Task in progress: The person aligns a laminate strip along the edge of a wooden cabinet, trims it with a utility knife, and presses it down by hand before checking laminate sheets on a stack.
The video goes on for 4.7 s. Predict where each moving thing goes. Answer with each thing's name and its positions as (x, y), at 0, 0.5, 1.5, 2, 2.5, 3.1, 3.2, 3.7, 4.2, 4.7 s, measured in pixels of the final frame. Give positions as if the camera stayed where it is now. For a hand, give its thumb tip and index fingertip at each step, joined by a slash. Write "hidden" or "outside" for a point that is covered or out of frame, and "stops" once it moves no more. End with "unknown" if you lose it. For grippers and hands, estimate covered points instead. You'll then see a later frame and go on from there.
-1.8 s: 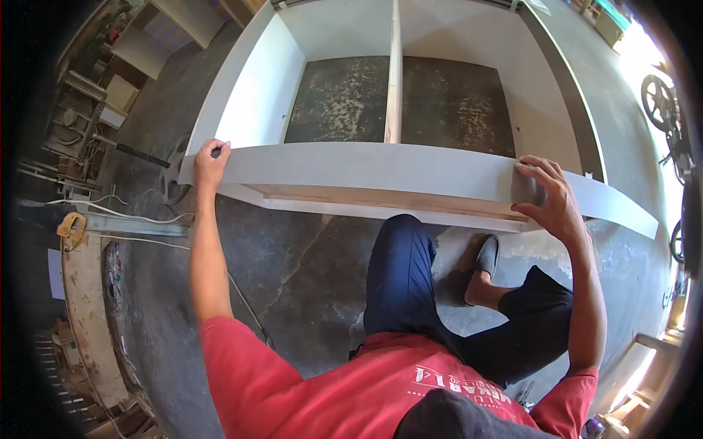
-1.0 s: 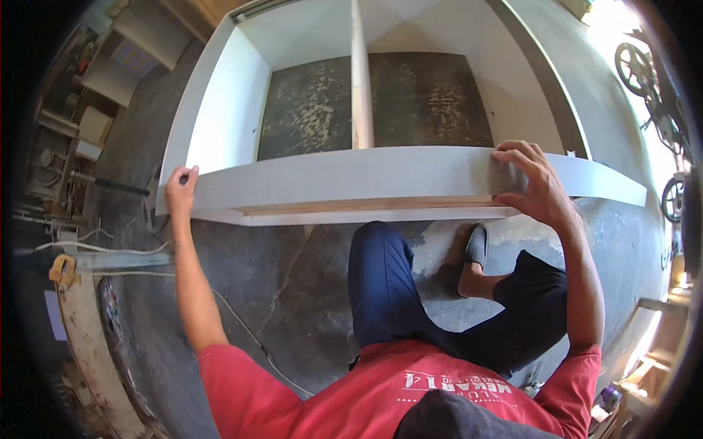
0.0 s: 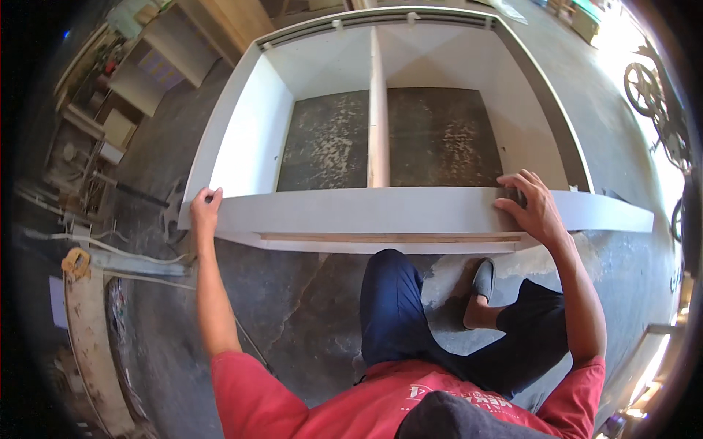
long grey laminate strip: (417, 210) (382, 206) (401, 207) (395, 206) (398, 207) stops
left hand: (220, 189)/(214, 198) (209, 199)/(197, 200) (184, 201)/(180, 202) stops
right hand: (500, 204)/(505, 187) (504, 193)/(508, 189) (503, 193)/(510, 190) (504, 194)/(509, 191) (504, 192)/(508, 189) (501, 194)/(501, 191) (501, 196)/(499, 191) (488, 229)/(491, 195) (481, 236)/(482, 193) (482, 234)/(484, 192)

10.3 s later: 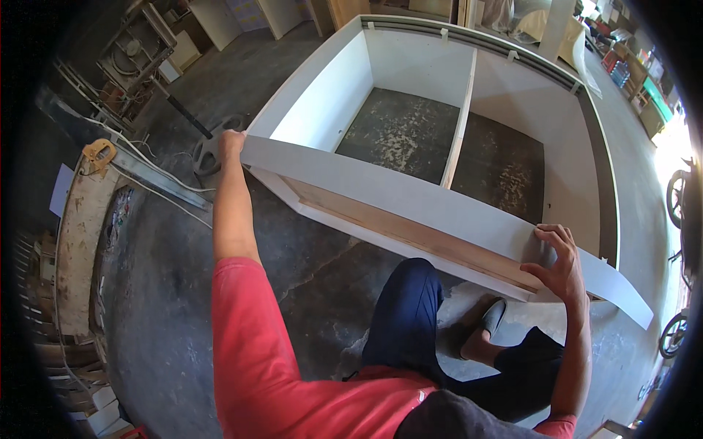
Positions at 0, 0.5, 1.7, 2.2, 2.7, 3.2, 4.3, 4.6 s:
long grey laminate strip: (455, 213) (456, 213) (453, 213) (452, 212) (452, 212) (453, 212) (538, 246) (538, 245)
right hand: (528, 270)/(540, 232) (531, 260)/(540, 232) (527, 271)/(538, 231) (528, 271)/(539, 232) (528, 272)/(538, 231) (529, 271)/(538, 231) (514, 268)/(525, 233) (514, 267)/(525, 232)

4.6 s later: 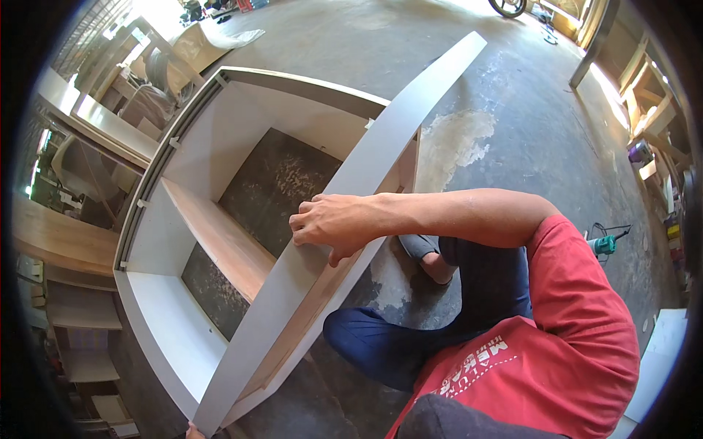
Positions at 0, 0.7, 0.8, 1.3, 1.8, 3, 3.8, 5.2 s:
long grey laminate strip: (347, 187) (337, 186) (338, 186) (350, 181) (317, 220) (310, 226) (303, 257) (300, 266)
left hand: (199, 407)/(200, 412) (196, 399)/(193, 403) (195, 397)/(191, 400) (228, 341)/(226, 336) (228, 339)/(230, 337) (231, 338)/(231, 337) (202, 417)/(198, 423) (200, 420)/(199, 421)
right hand: (335, 263)/(302, 243) (332, 266)/(301, 244) (332, 266)/(302, 244) (333, 256)/(303, 243) (328, 209)/(301, 180) (381, 92)/(382, 66) (347, 204)/(325, 184) (351, 202)/(326, 185)

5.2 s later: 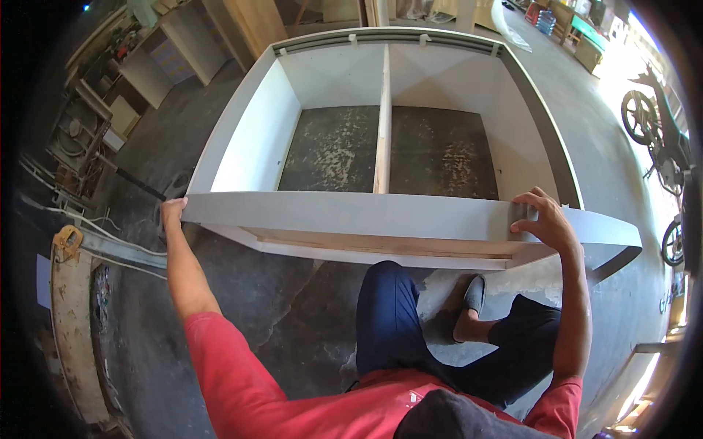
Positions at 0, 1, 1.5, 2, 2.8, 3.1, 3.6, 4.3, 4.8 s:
long grey laminate strip: (431, 216) (468, 218) (479, 219) (478, 216) (529, 214) (551, 218) (555, 215) (554, 220) (526, 214)
small dark pencil-like pointed tool: hidden hidden hidden hidden (489, 199) (522, 178) (540, 194) (608, 238) (591, 242)
right hand: (518, 230)/(518, 203) (509, 239)/(502, 211) (504, 237)/(498, 209) (500, 236)/(495, 209) (485, 214)/(488, 207) (522, 194)/(523, 198) (538, 208)/(538, 213) (605, 236)/(596, 239) (589, 231)/(579, 243)

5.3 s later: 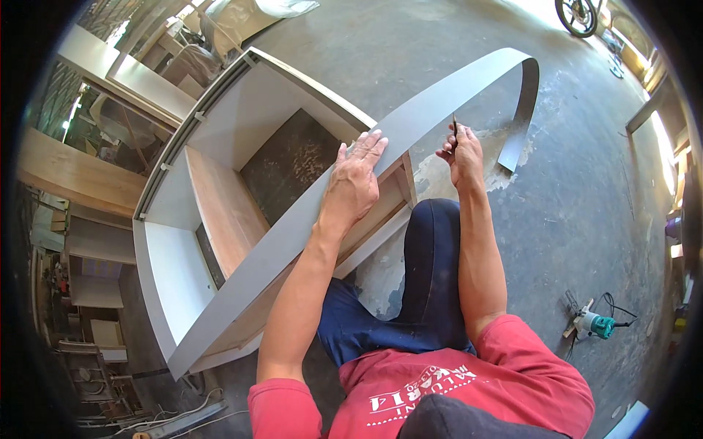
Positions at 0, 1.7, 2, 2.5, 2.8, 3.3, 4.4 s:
small dark pencil-like pointed tool: (455, 131) (416, 147) (420, 146) (417, 154) hidden hidden hidden
left hand: (364, 171)/(383, 140) (367, 170)/(390, 138) (367, 171)/(388, 140) (386, 173)/(388, 141) unknown
right hand: (456, 127)/(444, 126) (417, 149)/(413, 147) (424, 145)/(419, 145) (415, 144)/(409, 142) (404, 137)/(403, 131) (411, 147)/(407, 144) (430, 132)/(434, 148)

